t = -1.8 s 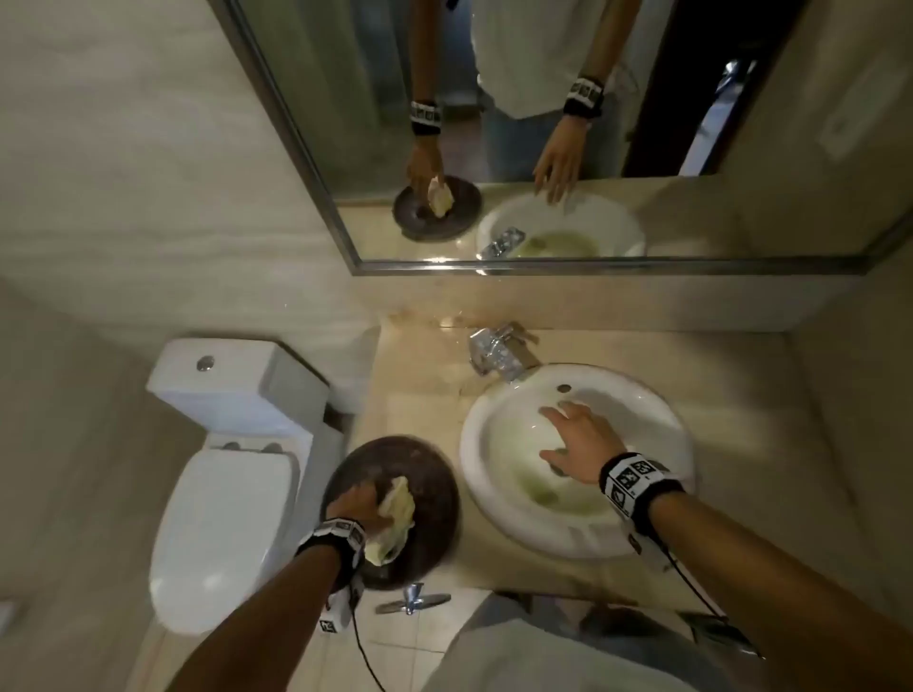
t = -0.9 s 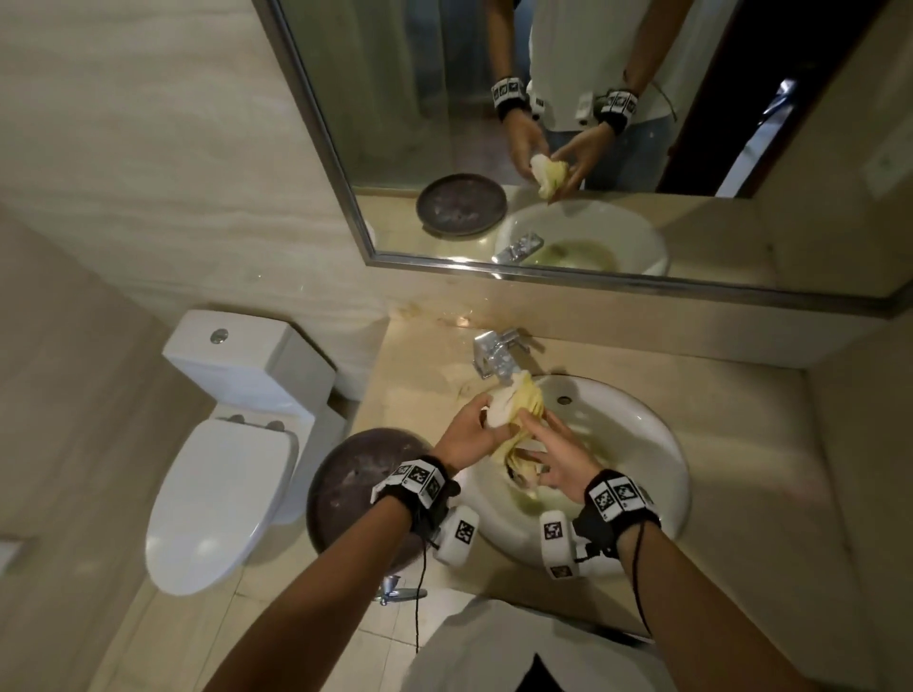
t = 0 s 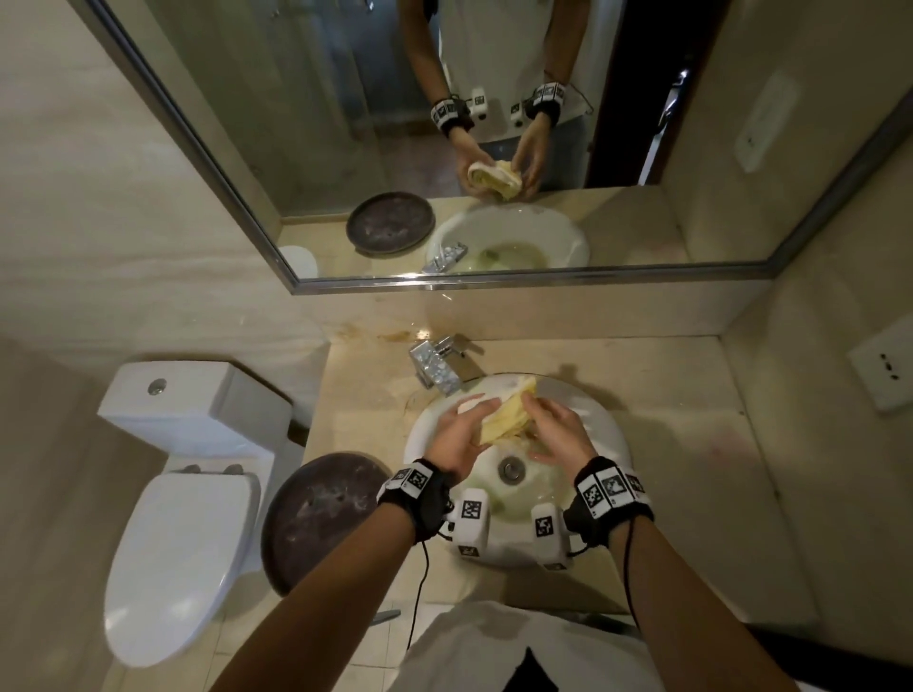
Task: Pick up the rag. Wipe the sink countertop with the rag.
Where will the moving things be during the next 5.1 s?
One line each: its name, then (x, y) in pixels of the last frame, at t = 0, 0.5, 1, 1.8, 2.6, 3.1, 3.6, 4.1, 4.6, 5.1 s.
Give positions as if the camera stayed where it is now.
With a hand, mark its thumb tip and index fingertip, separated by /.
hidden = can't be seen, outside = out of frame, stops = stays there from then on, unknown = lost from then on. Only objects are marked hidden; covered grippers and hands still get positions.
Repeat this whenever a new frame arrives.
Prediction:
yellow and white rag: (509, 412) (598, 419) (740, 480) (720, 528) (627, 526) (532, 516) (418, 557) (440, 563) (545, 579) (627, 555)
left hand: (504, 405)/(493, 400) (579, 425)/(580, 405) (621, 496)/(637, 484) (551, 543)/(594, 526) (468, 559)/(497, 517) (438, 540)/(441, 522) (405, 583)/(404, 552) (432, 596)/(445, 584) (534, 594)/(527, 601) (631, 596)/(626, 560)
right hand: (524, 393)/(519, 404) (582, 398)/(565, 402) (714, 486)/(745, 475) (726, 542)/(724, 502) (626, 541)/(635, 515) (532, 540)/(528, 504) (428, 583)/(413, 548) (463, 589)/(451, 562) (554, 592)/(539, 567) (647, 567)/(627, 547)

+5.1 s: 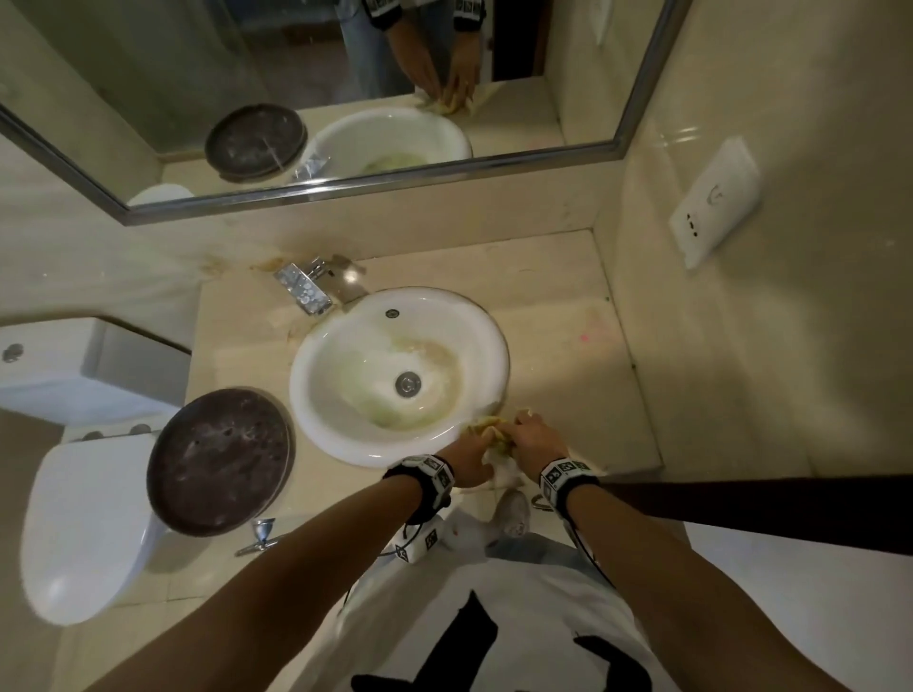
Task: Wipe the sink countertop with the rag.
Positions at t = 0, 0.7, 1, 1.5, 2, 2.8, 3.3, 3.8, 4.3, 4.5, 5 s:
yellow and white rag: (495, 437) (530, 440) (512, 442) (518, 441) (517, 434) (527, 398) (557, 398) (598, 420) (575, 388) (558, 363) (572, 374)
left hand: (491, 468)/(494, 441) (510, 460)/(509, 444) (485, 464)/(496, 439) (471, 476)/(516, 449) (490, 485)/(526, 428) (511, 443)/(530, 386) (540, 419)/(547, 395) (554, 448)/(593, 425) (543, 413)/(573, 378) (527, 391)/(552, 352) (551, 388)/(563, 381)
right hand: (514, 443)/(499, 431) (535, 451)/(520, 444) (522, 456)/(515, 424) (526, 453)/(553, 414) (528, 449)/(542, 429) (535, 405)/(542, 376) (562, 404)/(571, 397) (603, 435)/(617, 402) (589, 396)/(592, 374) (569, 370)/(577, 344) (582, 386)/(592, 374)

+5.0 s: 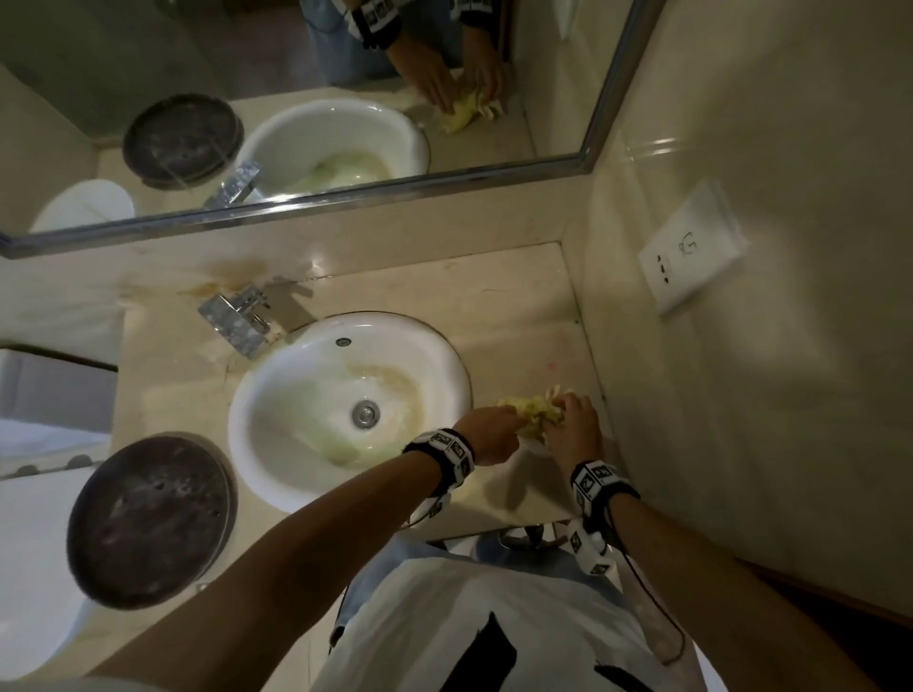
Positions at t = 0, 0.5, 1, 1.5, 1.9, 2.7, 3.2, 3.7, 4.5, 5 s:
yellow and white rag: (536, 414) (568, 428) (539, 393) (502, 362) (507, 363) (555, 368) (543, 364) (485, 371) (558, 343) (476, 364)
left hand: (513, 434)/(526, 423) (534, 468)/(565, 434) (509, 447)/(524, 402) (481, 414)/(491, 366) (494, 410)/(500, 377) (455, 427)/(458, 379) (449, 423)/(456, 378) (451, 411)/(453, 377) (446, 415)/(452, 377) (444, 415)/(460, 376)
right hand: (548, 425)/(559, 411) (563, 450)/(597, 419) (545, 412)/(565, 374) (513, 377)/(520, 338) (512, 387)/(528, 368) (547, 396)/(565, 360) (529, 388)/(545, 361) (479, 390)/(486, 368) (545, 373)/(560, 336) (468, 394)/(474, 356)

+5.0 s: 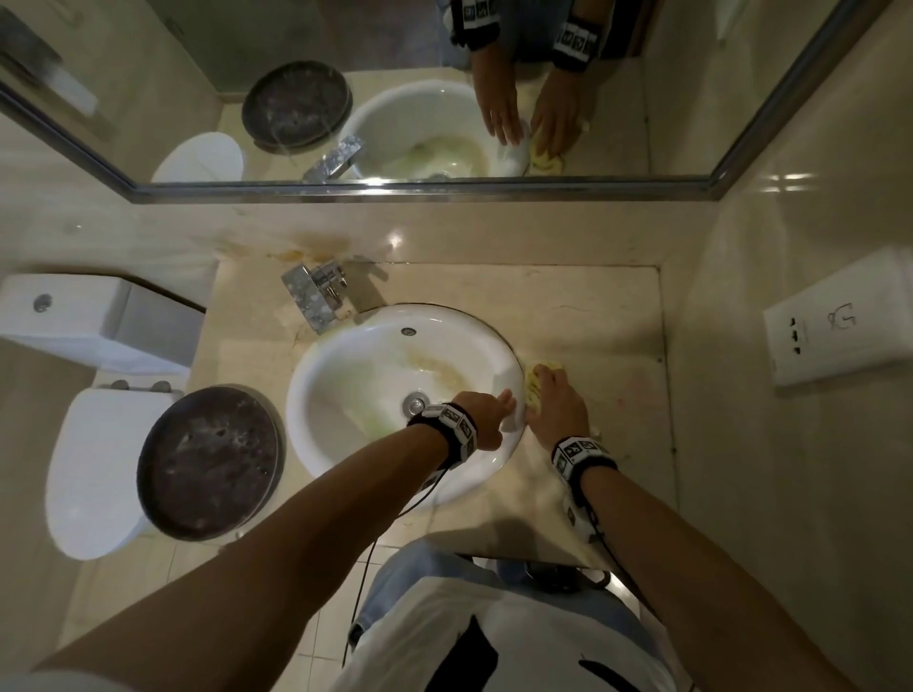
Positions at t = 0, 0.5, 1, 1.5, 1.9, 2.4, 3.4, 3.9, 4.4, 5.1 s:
yellow and white rag: (539, 384) (553, 384) (532, 362) (526, 366) (542, 374) (652, 376) (546, 380) (613, 407) (593, 402) (555, 354)
right hand: (524, 413)/(539, 375) (547, 408)/(558, 382) (538, 388)/(534, 364) (522, 388)/(526, 360) (544, 399)/(551, 362) (636, 401)/(658, 378) (525, 417)/(547, 381) (586, 431)/(632, 400) (556, 429)/(614, 387) (527, 384)/(568, 350)

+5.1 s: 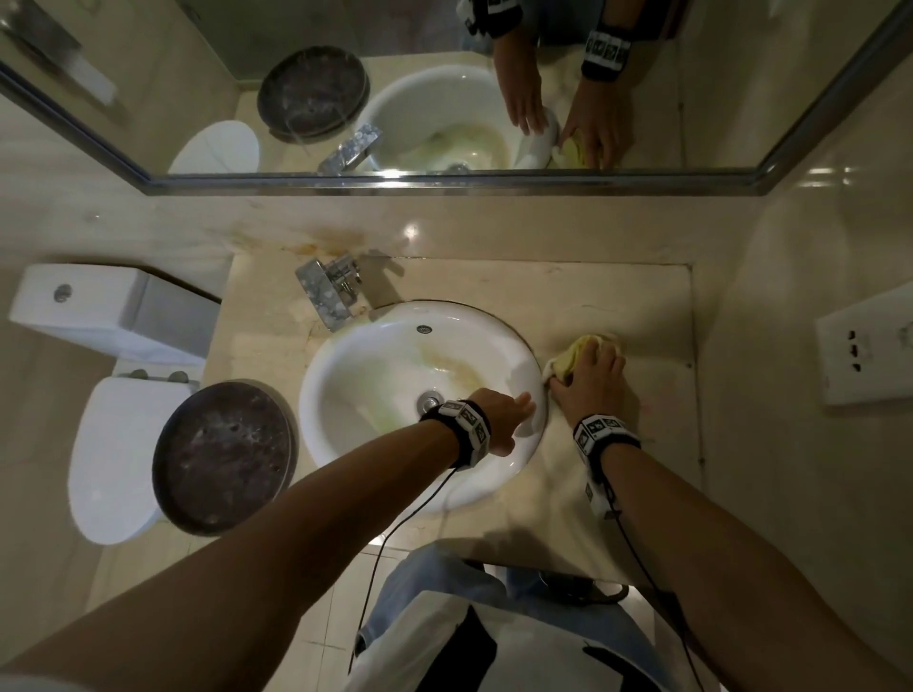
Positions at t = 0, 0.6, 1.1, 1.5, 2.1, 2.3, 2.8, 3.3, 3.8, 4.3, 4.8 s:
yellow and white rag: (578, 357) (554, 332) (642, 394) (647, 409) (637, 349) (646, 321) (617, 299) (569, 302) (653, 361) (656, 302) (611, 292)
left hand: (510, 437)/(539, 395) (505, 435)/(540, 398) (515, 372)/(533, 355) (501, 371)/(520, 332) (496, 370)/(527, 332) (492, 371)/(525, 333) (487, 371)/(524, 335) stops
right hand: (547, 387)/(592, 353) (546, 349)/(568, 323) (622, 401)/(663, 387) (624, 420)/(672, 403) (613, 363)/(666, 332) (622, 331)/(673, 303) (603, 316)/(615, 289) (558, 325)/(575, 292) (631, 365)/(678, 345) (626, 320)/(679, 289) (594, 308)/(622, 283)

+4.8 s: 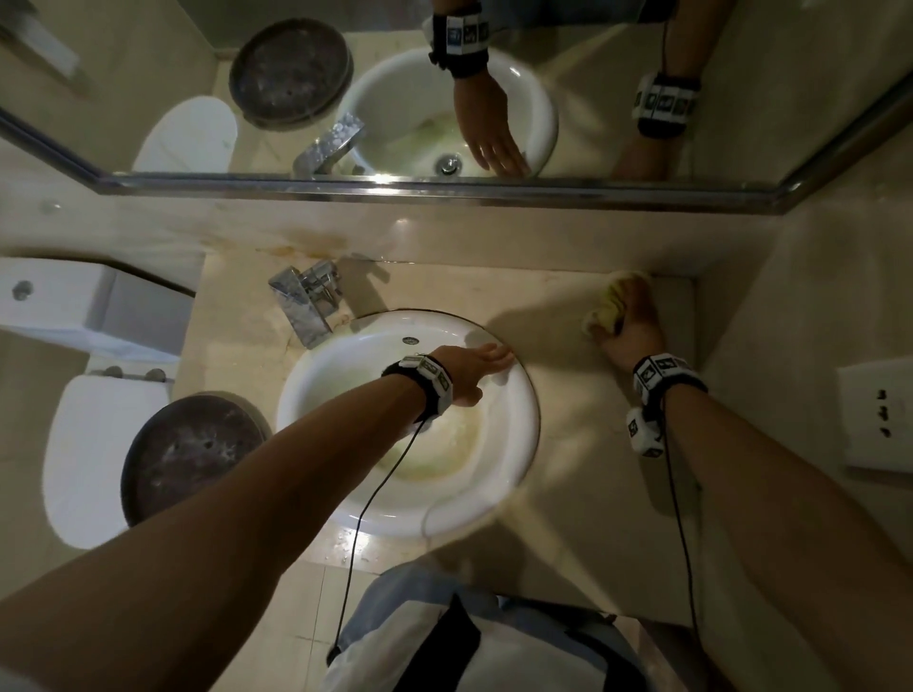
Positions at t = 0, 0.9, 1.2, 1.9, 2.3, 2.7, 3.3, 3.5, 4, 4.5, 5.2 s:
yellow and white rag: (611, 307) (598, 351) (584, 399) (553, 353) (537, 296) (496, 299) (548, 333) (538, 325) (481, 292) (444, 288) (428, 284)
left hand: (472, 388)/(518, 352) (469, 383)/(517, 352) (480, 391)/(513, 349) (339, 374)/(333, 330) (330, 374)/(334, 331) (325, 381)/(335, 333) (321, 380)/(337, 333) (320, 380)/(339, 333) (318, 381)/(336, 339) stops
right hand: (592, 324)/(622, 296) (586, 364)/(615, 335) (557, 426)/(597, 392) (535, 377)/(563, 344) (521, 322)/(522, 292) (485, 301)/(499, 307) (538, 355)/(554, 322) (523, 346)/(547, 313) (479, 283)/(499, 292) (440, 306)/(432, 292) (430, 305)/(431, 279)

